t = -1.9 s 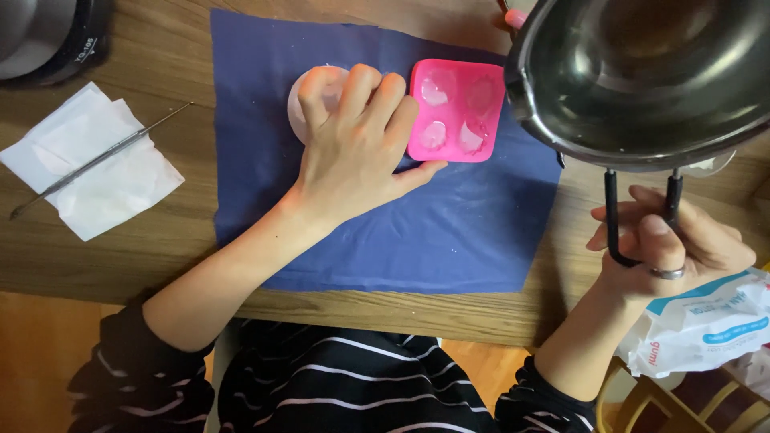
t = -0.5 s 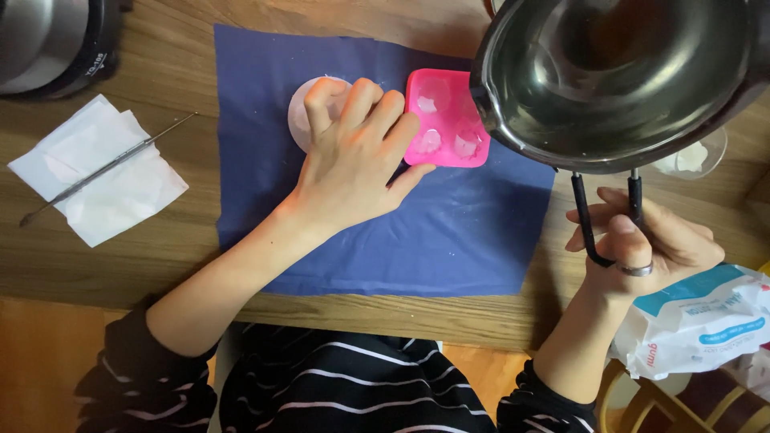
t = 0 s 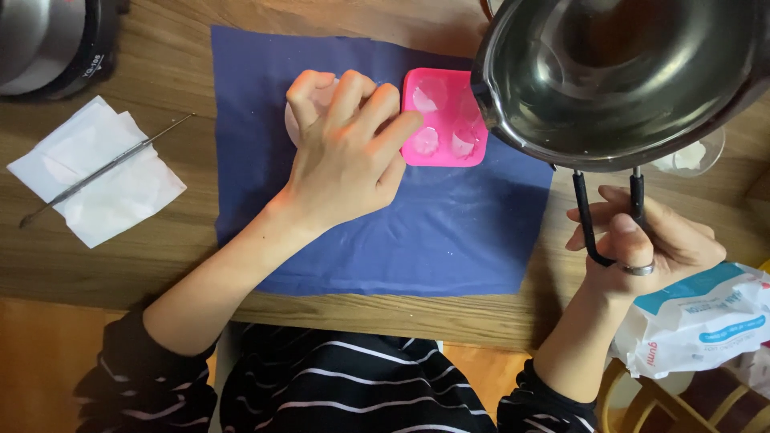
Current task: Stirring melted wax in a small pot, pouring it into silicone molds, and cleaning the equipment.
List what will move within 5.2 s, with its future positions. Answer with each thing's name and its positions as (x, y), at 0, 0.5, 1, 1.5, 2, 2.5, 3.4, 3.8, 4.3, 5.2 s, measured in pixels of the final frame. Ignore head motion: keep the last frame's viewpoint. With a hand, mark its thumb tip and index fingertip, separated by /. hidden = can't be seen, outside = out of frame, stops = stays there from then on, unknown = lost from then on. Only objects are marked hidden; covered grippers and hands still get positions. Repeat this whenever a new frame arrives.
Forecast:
left hand: (378, 135)/(405, 129) (377, 143)/(404, 127) (376, 139)/(411, 124) (360, 131)/(415, 119) (376, 128)/(402, 124) (421, 106)/(409, 123) (415, 97)/(408, 127) stops
right hand: (627, 210)/(605, 189) (631, 211)/(607, 189) (641, 216)/(613, 192) (644, 213)/(616, 192) (642, 215)/(615, 194) (641, 212)/(611, 195) (632, 213)/(608, 195) stops

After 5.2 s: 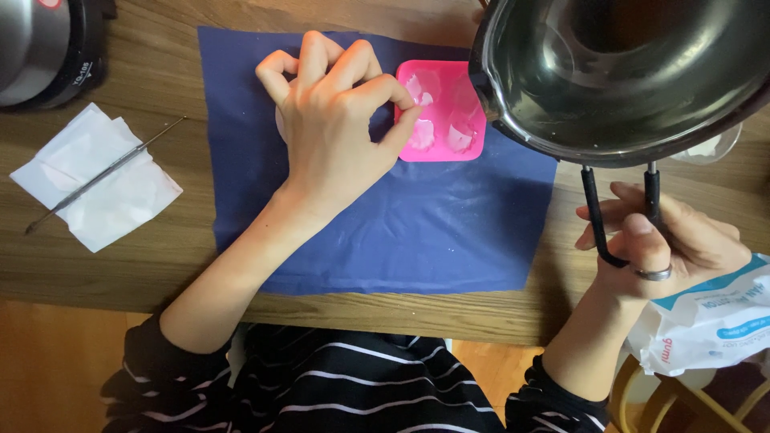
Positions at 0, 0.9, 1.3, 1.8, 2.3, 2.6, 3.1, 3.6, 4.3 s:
steel melting pot with black handle: (621, 70) (607, 50) (599, 50) (481, 84) (459, 130) (463, 125) (546, 63) outside (759, 18)
left hand: (406, 93)/(399, 119) (358, 117)/(358, 165) (187, 256)/(231, 269) (345, 325)/(351, 334) (453, 196)/(423, 241) (446, 178)/(414, 221) (214, 139)/(247, 153) (274, 94)/(252, 128) (275, 104)/(274, 128)
right hand: (643, 208)/(617, 186) (614, 214)/(607, 184) (610, 221)/(604, 185) (542, 228)/(530, 198) (538, 265)/(511, 241) (540, 259)/(514, 238) (587, 239)/(569, 209) (687, 238)/(666, 194) (684, 229)/(672, 188)

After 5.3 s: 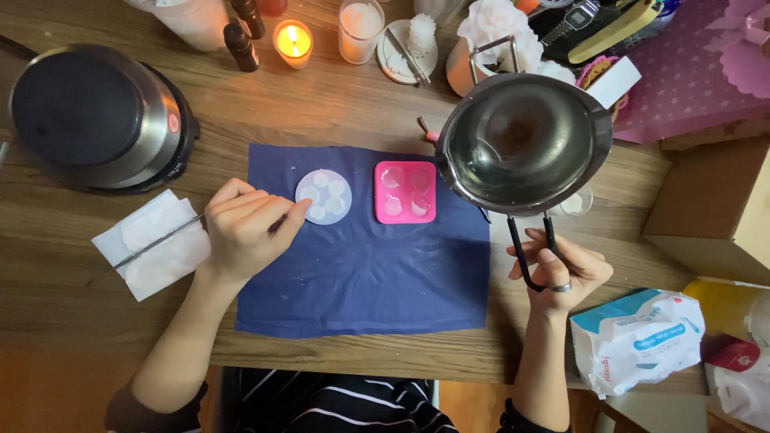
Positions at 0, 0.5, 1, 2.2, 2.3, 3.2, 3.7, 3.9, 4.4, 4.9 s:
steel melting pot with black handle: (523, 144) (529, 103) (476, 22) outside outside (510, 67) (519, 103) (519, 113) (491, 130) (454, 141)
left hand: (306, 192)/(281, 228) (311, 201)/(297, 227) (328, 211)/(297, 232) (320, 213)/(314, 226) (318, 210)/(317, 220) (296, 193)/(323, 191) (309, 196)/(287, 226) (297, 180)/(307, 187) (308, 180)/(316, 181) (300, 196)/(299, 199)
right hand: (538, 253)/(529, 236) (541, 224)/(535, 215) (514, 153)/(495, 148) (449, 92)/(442, 84) (458, 94)/(448, 90) (524, 198)/(514, 186) (528, 221)/(521, 208) (528, 226)/(519, 212) (507, 234)/(502, 223) (488, 239)/(481, 231)

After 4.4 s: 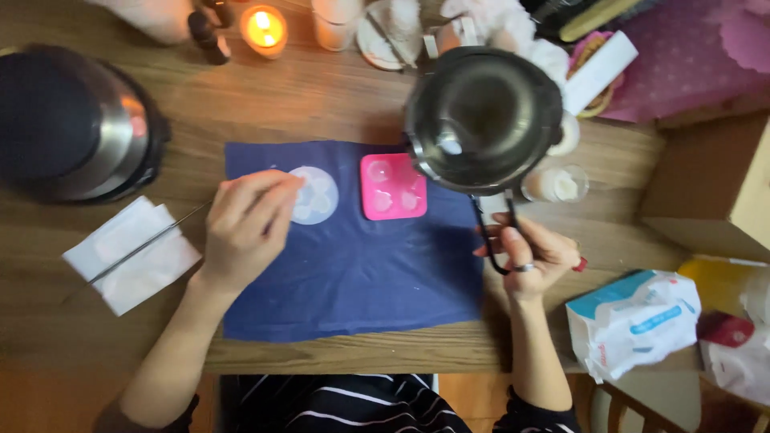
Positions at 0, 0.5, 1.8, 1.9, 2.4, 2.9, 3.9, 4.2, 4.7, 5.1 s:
steel melting pot with black handle: (484, 120) (446, 134) (680, 177) (678, 180) (674, 183) (671, 181) (662, 182) stops
left hand: (293, 183)/(301, 184) (286, 200)/(285, 204) (295, 192)/(300, 200) (294, 191)/(299, 199) (292, 190)/(299, 196) (290, 190)/(296, 196) stops
right hand: (504, 229)/(497, 218) (484, 236)/(477, 228) (660, 275)/(642, 277) (658, 275)/(640, 278) (663, 269)/(633, 273) (660, 267)/(638, 266) (658, 266)/(642, 263) (658, 267)/(645, 265) (663, 271)/(653, 265) (657, 269)/(651, 268)

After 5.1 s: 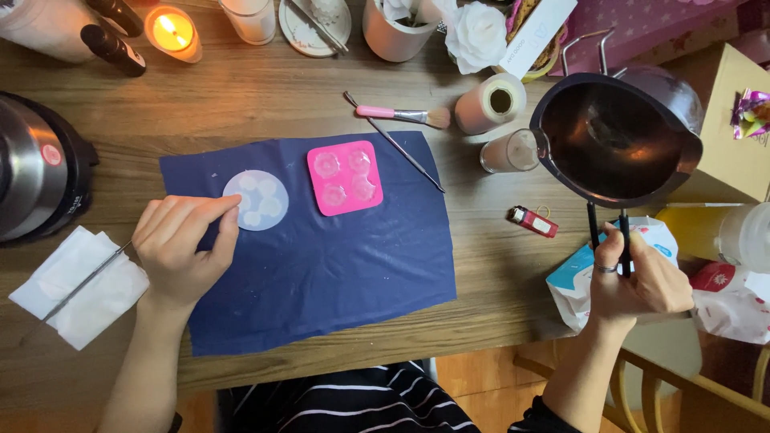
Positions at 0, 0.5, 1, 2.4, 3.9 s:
steel melting pot with black handle: (615, 141) (605, 142) (628, 129) (308, 250) (288, 265)
white paper tissue: (79, 286) (79, 286) (79, 286) (240, 285) (294, 272)
left hand: (228, 197)/(236, 205) (225, 202)/(233, 208) (135, 292)/(94, 268) (238, 342)/(267, 322) (287, 299)/(309, 273)
right hand: (619, 229)/(616, 227) (609, 226)/(616, 233) (629, 222)/(606, 226) (382, 300)/(378, 309) (376, 312)/(376, 311)

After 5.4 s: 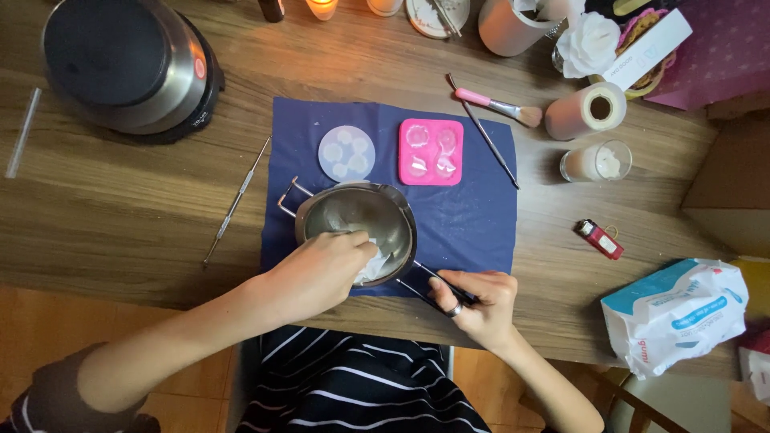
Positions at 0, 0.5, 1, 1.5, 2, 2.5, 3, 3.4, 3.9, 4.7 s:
steel melting pot with black handle: (356, 233) (358, 239) (387, 222) (392, 224) (367, 224) (362, 232) (362, 232) (362, 232) (363, 239) (353, 226)
white paper tissue: (368, 261) (353, 274) (310, 240) (257, 257) (321, 269) (348, 300) (372, 342) (403, 337) (406, 230) hidden
left hand: (358, 269)/(360, 268) (338, 289)/(348, 294) (307, 246)/(316, 235) (257, 259)/(246, 246) (314, 279)/(329, 252) (350, 306)/(345, 284) (377, 322)/(351, 334) (359, 362)/(393, 349) (355, 219)/(315, 216) (345, 199)/(300, 236)
right hand: (430, 285)/(432, 280) (431, 290)/(434, 285) (451, 279)/(453, 275) (457, 281)/(455, 282) (439, 271)/(434, 273) (453, 268)/(448, 237) (417, 352)/(414, 331) (424, 358)/(407, 336) (435, 238)/(421, 229) (392, 224)/(386, 221)

